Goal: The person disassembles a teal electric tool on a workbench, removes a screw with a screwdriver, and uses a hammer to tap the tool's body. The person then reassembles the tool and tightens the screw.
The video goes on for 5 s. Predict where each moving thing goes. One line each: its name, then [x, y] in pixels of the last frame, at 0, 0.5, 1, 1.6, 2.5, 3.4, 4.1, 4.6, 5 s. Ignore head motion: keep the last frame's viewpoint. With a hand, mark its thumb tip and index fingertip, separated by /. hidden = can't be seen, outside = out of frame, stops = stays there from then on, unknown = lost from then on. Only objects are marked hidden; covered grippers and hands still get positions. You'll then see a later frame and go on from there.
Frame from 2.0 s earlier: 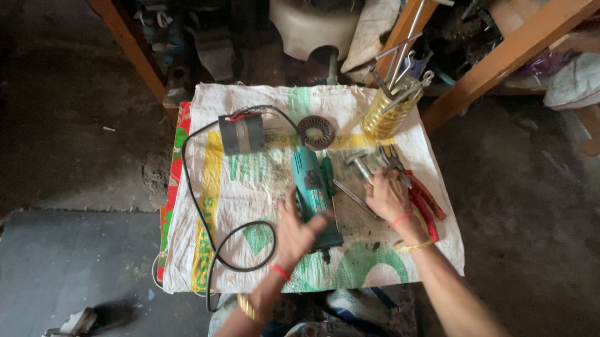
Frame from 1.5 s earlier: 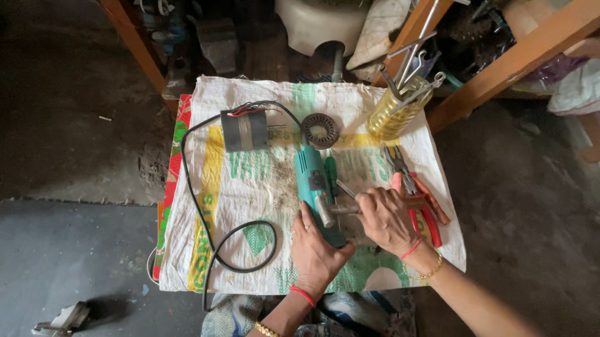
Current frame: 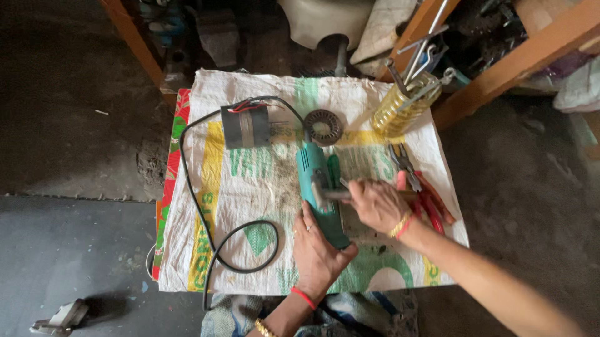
wooden-handled hammer: [361, 196] [360, 192] [365, 205] [358, 204] [364, 178] [400, 217] stops
green-handled screwdriver: [336, 183] [336, 183] [336, 183] [336, 183] [336, 183] [355, 148] [343, 147] [341, 162] [340, 166]
left hand: [350, 244]/[300, 202] [350, 243]/[300, 202] [350, 244]/[300, 201] [350, 244]/[300, 201] [350, 245]/[301, 202] [343, 220]/[293, 184] [339, 216]/[294, 179] stops
right hand: [356, 200]/[360, 194] [346, 194]/[358, 184] [351, 205]/[365, 193] [346, 199]/[357, 192] [349, 175]/[362, 181] [351, 124]/[366, 101] [342, 129]/[354, 107] [342, 154]/[347, 137] [338, 159]/[349, 143]

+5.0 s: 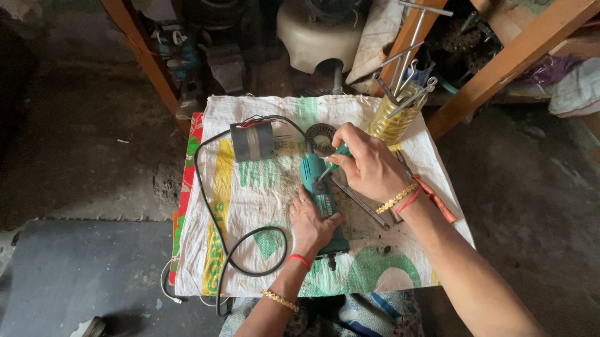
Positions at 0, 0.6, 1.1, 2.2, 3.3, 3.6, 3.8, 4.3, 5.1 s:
green-handled screwdriver: [336, 161] [340, 162] [339, 160] [337, 159] [337, 160] [326, 153] [323, 155] [331, 152] [337, 153]
right hand: [334, 158]/[342, 142] [338, 156]/[346, 142] [337, 155]/[345, 141] [337, 151]/[344, 137] [337, 153]/[344, 138] [325, 148]/[327, 129] [318, 146]/[323, 130] [329, 142]/[337, 124] [347, 90]/[348, 124]

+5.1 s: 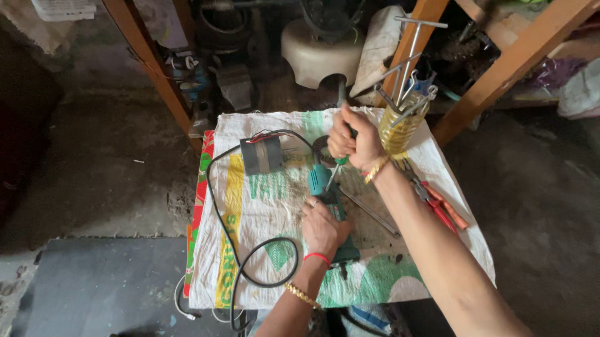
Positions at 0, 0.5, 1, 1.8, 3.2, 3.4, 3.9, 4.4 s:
teal corded electric grinder: [331, 212] [331, 212] [322, 215] [293, 214] [315, 207] [315, 206] [320, 204] [321, 205]
wooden-handled hammer: [396, 194] [396, 194] [396, 194] [396, 194] [396, 194] [396, 194] [389, 180] [364, 201]
green-handled screwdriver: [341, 160] [309, 153] [354, 169] [378, 183] [401, 183] [387, 178] [375, 210] [375, 210]
left hand: [351, 220]/[311, 199] [350, 220]/[309, 198] [336, 219]/[304, 199] [284, 207]/[301, 209] [297, 174]/[324, 189] [298, 174]/[326, 190] [305, 175]/[331, 187] [307, 174]/[326, 181]
right hand: [349, 101]/[352, 133] [336, 108]/[331, 143] [404, 116]/[391, 125] [401, 178]/[414, 171] [376, 203]/[383, 195] [385, 178]/[390, 180] [386, 189]/[393, 185] [360, 208]/[368, 194]

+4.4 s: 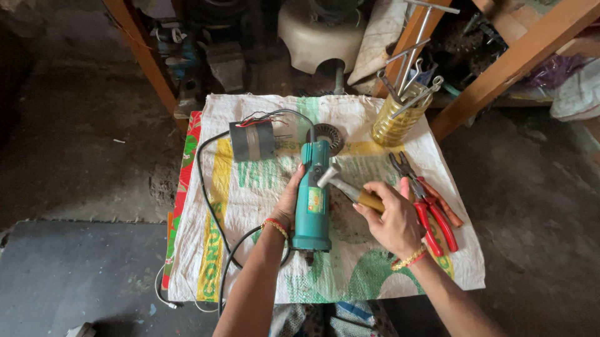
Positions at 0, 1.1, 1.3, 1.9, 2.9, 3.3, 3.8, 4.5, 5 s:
wooden-handled hammer: [365, 198] [360, 200] [367, 191] [366, 204] [386, 182] [390, 193] stops
left hand: [300, 164]/[319, 171] [303, 167]/[324, 177] [301, 166]/[324, 178] [294, 165]/[327, 180] [296, 167]/[321, 175] [298, 166]/[323, 175] [299, 167]/[321, 177] [310, 181]/[319, 182] [320, 194]/[322, 183]
right hand: [355, 202]/[364, 188] [351, 203]/[355, 187] [359, 196]/[369, 180] [356, 202]/[361, 190] [377, 172]/[379, 167] [314, 185]/[325, 157] [323, 176]/[316, 171] [357, 201]/[365, 190] [368, 210]/[376, 197]

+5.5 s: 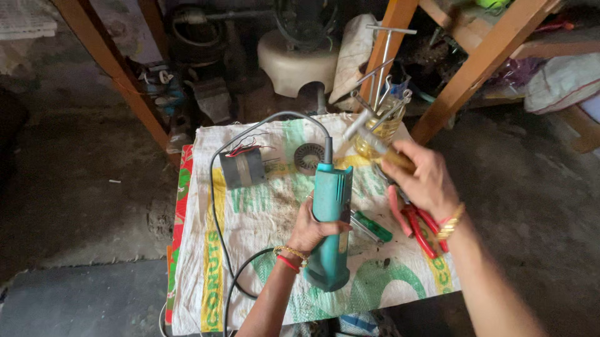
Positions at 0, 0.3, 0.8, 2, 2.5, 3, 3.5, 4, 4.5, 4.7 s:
teal corded electric grinder: [330, 226] [330, 228] [331, 230] [317, 235] [322, 235] [322, 234] [318, 239] [317, 239] [305, 224] [304, 220]
wooden-handled hammer: [396, 157] [387, 139] [376, 163] [385, 150] [373, 168] [369, 169] [384, 164] [387, 149] [385, 174] [376, 204]
left hand: [348, 230]/[338, 196] [349, 233]/[339, 199] [346, 233]/[341, 196] [312, 244]/[320, 205] [325, 240]/[327, 209] [325, 240]/[329, 210] [310, 254]/[326, 207] [311, 256]/[330, 208] [301, 215]/[310, 198] [287, 191]/[307, 198]
right hand: [386, 167]/[390, 157] [379, 151]/[379, 132] [374, 170]/[367, 149] [374, 160]/[372, 149] [364, 179]/[360, 156] [364, 176]/[362, 169] [380, 176]/[373, 153] [369, 163]/[363, 149] [376, 176]/[387, 179] [371, 200]/[379, 202]

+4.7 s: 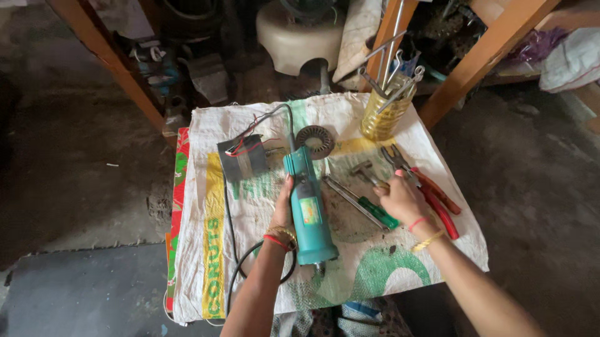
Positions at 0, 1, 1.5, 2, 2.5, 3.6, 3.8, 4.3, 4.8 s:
wooden-handled hammer: [385, 190] [393, 199] stops
green-handled screwdriver: [364, 203] [363, 193] [334, 185] [378, 177] [375, 150] [375, 146] [377, 147] [375, 149] [365, 169]
left hand: [290, 178]/[311, 184] [308, 171]/[300, 170] [320, 149]/[327, 160] [349, 167]/[356, 154] [361, 169]/[367, 163] [360, 170]/[366, 166] [364, 171]/[371, 168] [365, 172]/[372, 169] [365, 180]/[367, 163]
right hand: [380, 186]/[388, 187] [362, 203]/[365, 201] [334, 195]/[337, 209] [377, 187]/[385, 184] [383, 147]/[390, 139] [381, 120]/[385, 123] [378, 122]/[383, 124] [377, 123]/[380, 127] [352, 145]/[372, 137]

